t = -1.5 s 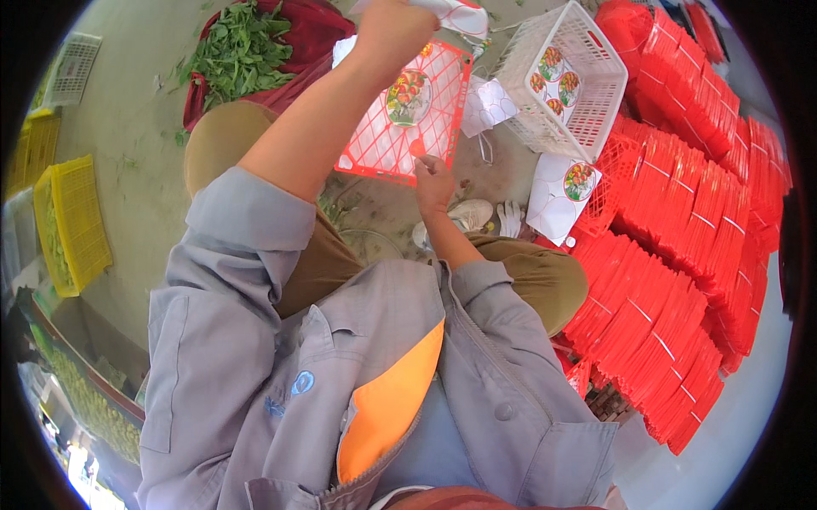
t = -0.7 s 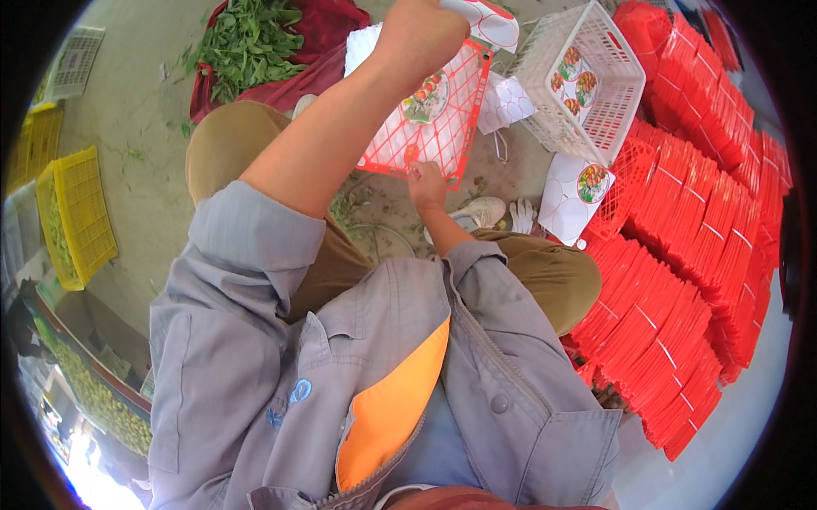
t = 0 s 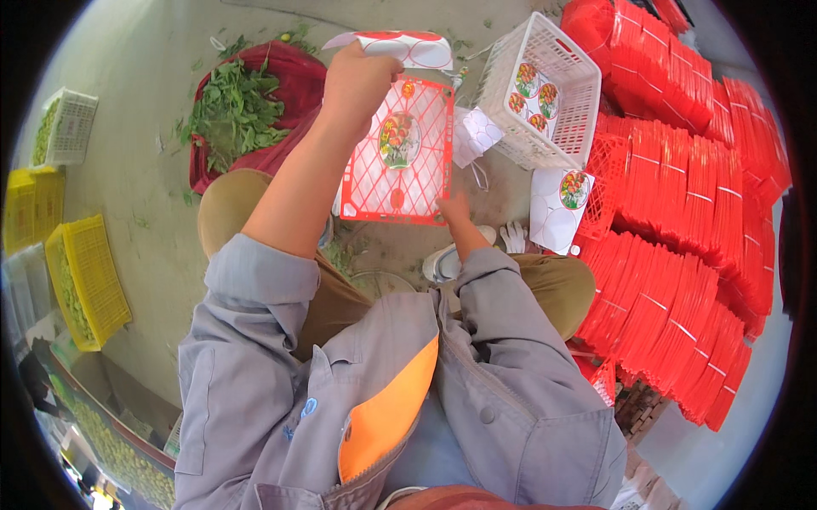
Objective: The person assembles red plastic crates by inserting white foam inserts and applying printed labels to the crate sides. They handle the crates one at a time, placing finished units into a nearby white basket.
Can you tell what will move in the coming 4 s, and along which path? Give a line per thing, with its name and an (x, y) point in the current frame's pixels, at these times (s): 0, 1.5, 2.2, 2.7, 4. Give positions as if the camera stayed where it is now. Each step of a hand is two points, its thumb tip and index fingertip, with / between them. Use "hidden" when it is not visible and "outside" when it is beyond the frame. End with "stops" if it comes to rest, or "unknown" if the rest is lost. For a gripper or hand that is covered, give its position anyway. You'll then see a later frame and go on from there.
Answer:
sheet of red oval stickers: (403, 48) (371, 4) (414, 62) (456, 97) (443, 113)
red lattice panel with foam and label: (398, 149) (686, 396) (606, 410) (592, 423) (611, 399)
left hand: (397, 64)/(395, 58) (352, 13)/(355, 10) (402, 67)/(399, 67) (427, 111)/(433, 100) (426, 111)/(429, 105)
right hand: (439, 199)/(445, 193) (639, 458)/(651, 457) (553, 472)/(561, 468) (632, 392)/(637, 388) (512, 162)/(516, 156)

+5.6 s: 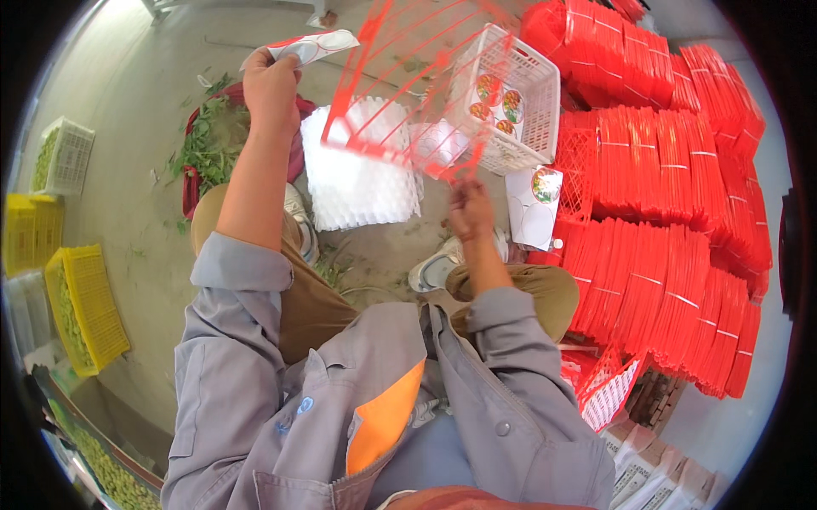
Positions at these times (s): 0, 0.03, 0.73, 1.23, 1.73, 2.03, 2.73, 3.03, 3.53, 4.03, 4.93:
sheet of red oval stickers: (310, 46) (308, 48) (321, 72) (336, 72) (313, 70) (318, 61) (308, 63) (315, 66) (374, 85) (391, 114) (392, 120)
red lattice panel: (419, 83) (402, 91) (383, 160) (385, 156) (366, 139) (364, 134) (364, 159) (361, 158) (362, 168) stops
left hand: (294, 54)/(291, 48) (291, 56)/(287, 50) (306, 74)/(306, 64) (321, 74)/(321, 63) (296, 74)/(298, 65) (302, 67)/(302, 55) (294, 71)/(296, 60) (300, 71)/(300, 61) (353, 93)/(360, 75) (394, 128)/(378, 131) (383, 133)/(390, 116)
right hand: (480, 178)/(478, 177) (454, 183)/(452, 182) (425, 214)/(418, 220) (436, 202)/(435, 192) (416, 199)/(413, 186) (418, 172)/(417, 157) (412, 210)/(410, 202) (411, 215)/(408, 214) (427, 139)/(427, 138) (399, 127)/(400, 109) (410, 118)/(408, 114)

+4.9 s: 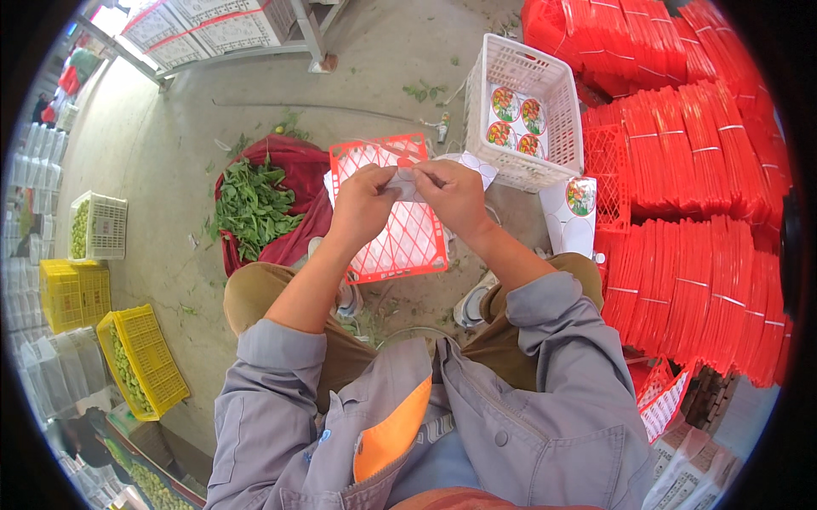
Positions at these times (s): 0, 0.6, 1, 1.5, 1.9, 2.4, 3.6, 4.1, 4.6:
sheet of red oval stickers: (401, 178) (272, 87) (296, 131) (313, 136) (316, 135) (350, 132) (391, 140) (389, 156) (397, 168)
red oval sticker: (407, 162) (402, 157) (387, 155) hidden hidden hidden hidden hidden hidden
red oval sticker: hidden (305, 90) (303, 112) (324, 117) (327, 117) (368, 118) (436, 159) (429, 164) (427, 168)
left hand: (395, 193)/(398, 174) (286, 133)/(279, 118) (282, 152)/(279, 138) (301, 154)/(298, 139) (306, 155)/(303, 140) (339, 157)/(340, 138) (422, 181)/(423, 171) (416, 185)/(410, 182) (414, 185)/(415, 177)
right hand: (418, 173)/(416, 169) (402, 157)/(399, 153) (392, 157)/(392, 153) (397, 167)/(390, 150) (389, 165)/(390, 154) (415, 114)/(402, 114) (439, 181)/(438, 167) (437, 178)/(437, 170) (428, 184)/(426, 171)

